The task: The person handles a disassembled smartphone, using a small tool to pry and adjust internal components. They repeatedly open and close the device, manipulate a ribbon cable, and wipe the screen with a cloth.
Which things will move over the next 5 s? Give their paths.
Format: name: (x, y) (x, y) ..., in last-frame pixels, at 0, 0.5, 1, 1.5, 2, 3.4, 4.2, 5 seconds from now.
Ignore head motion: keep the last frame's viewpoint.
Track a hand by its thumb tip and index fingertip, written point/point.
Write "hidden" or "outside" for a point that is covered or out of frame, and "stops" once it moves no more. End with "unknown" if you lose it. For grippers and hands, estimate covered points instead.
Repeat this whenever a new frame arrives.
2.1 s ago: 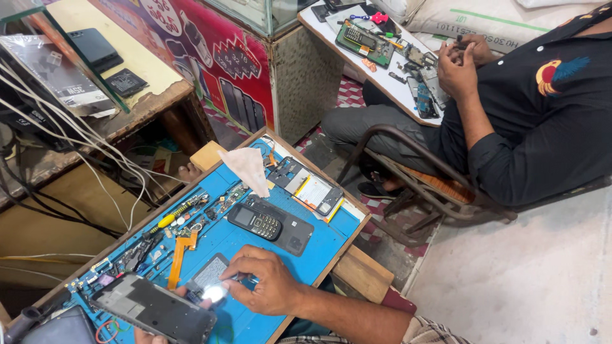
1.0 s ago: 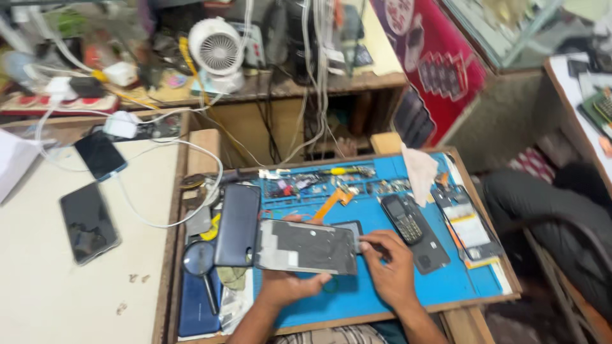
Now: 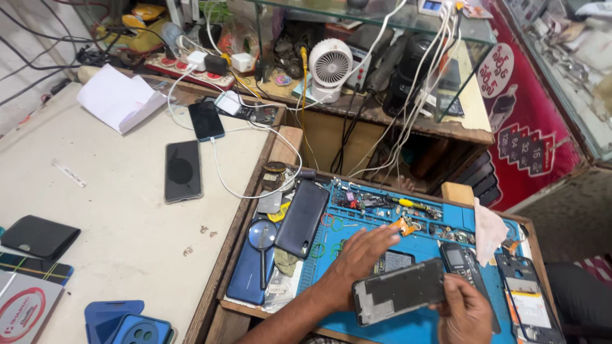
disassembled smartphone body: (400, 291) (401, 297) (392, 287) (387, 287) (372, 288) (366, 264) (374, 276) (418, 264)
small metal blade tool: hidden hidden (454, 251) (435, 253) (376, 254) hidden (424, 276) hidden
left hand: (390, 290)/(394, 239) (388, 260)/(424, 281) (380, 254)/(418, 283) (372, 259)/(412, 273) (350, 244)/(392, 249) (349, 246)/(381, 247) (333, 233)/(379, 235) (396, 259)/(390, 228)
right hand: (451, 283)/(441, 278) (450, 275)/(443, 275) (454, 260)/(459, 250) (436, 258)/(439, 252) (384, 261)/(388, 255) (356, 267)/(359, 261) (422, 280)/(424, 272) (423, 297)/(428, 290)

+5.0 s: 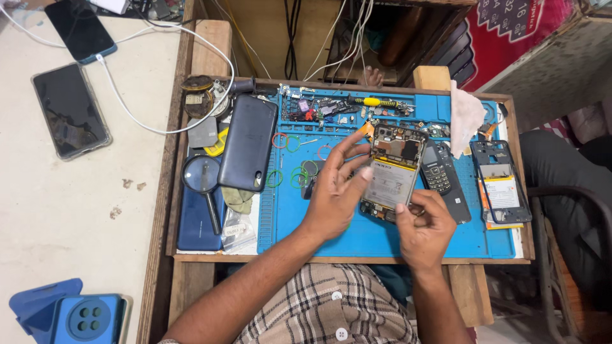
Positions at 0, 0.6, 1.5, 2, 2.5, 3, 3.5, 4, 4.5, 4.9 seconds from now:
disassembled smartphone body: (393, 172) (385, 179) (380, 178) (374, 181) (371, 183) (368, 184) (367, 184) (378, 182) (411, 174) (406, 173)
left hand: (368, 173)/(359, 135) (366, 159)/(364, 159) (359, 159)/(361, 158) (359, 165)/(354, 164) (362, 165)/(357, 163) (357, 163)/(355, 165) (357, 165)/(356, 166) (359, 166)/(359, 166) (357, 165)/(360, 160) (358, 162)/(362, 152)
right hand: (399, 204)/(404, 196) (389, 213)/(397, 204) (386, 210)/(395, 205) (381, 211)/(392, 205) (377, 215)/(385, 207) (373, 215)/(380, 208) (371, 216)/(379, 209) (378, 215)/(389, 209) (406, 210)/(414, 203) (408, 208)/(416, 200)

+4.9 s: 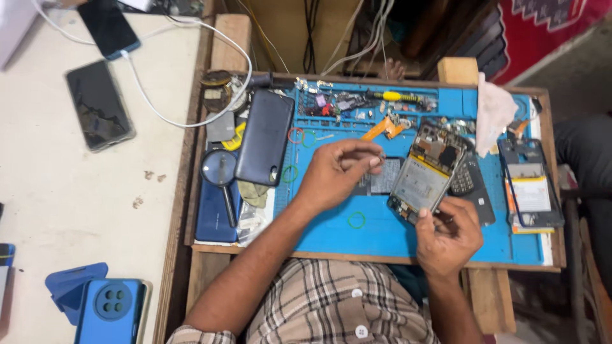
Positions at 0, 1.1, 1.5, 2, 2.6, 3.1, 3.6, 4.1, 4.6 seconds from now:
disassembled smartphone body: (427, 172) (361, 166) (371, 190) (371, 198) (366, 196) (366, 173) (365, 176) (372, 170) (364, 188)
small metal blade tool: hidden (438, 197) (429, 148) (397, 148) (379, 161) (322, 214) (344, 201) (324, 212) (373, 174)
left hand: (375, 160)/(379, 149) (350, 158)/(375, 129) (346, 165)/(397, 160) (359, 163)/(402, 175) (357, 161)/(390, 179) (349, 148)/(386, 154) (347, 146)/(380, 151) (351, 148)/(381, 156) (354, 153)/(387, 166)
right hand: (427, 208)/(436, 201) (432, 207)/(436, 195) (436, 155)/(441, 142) (405, 154)/(409, 144) (384, 173)/(387, 164) (330, 220)/(331, 212) (347, 209)/(348, 203) (333, 211)/(335, 206) (375, 177)/(381, 171)

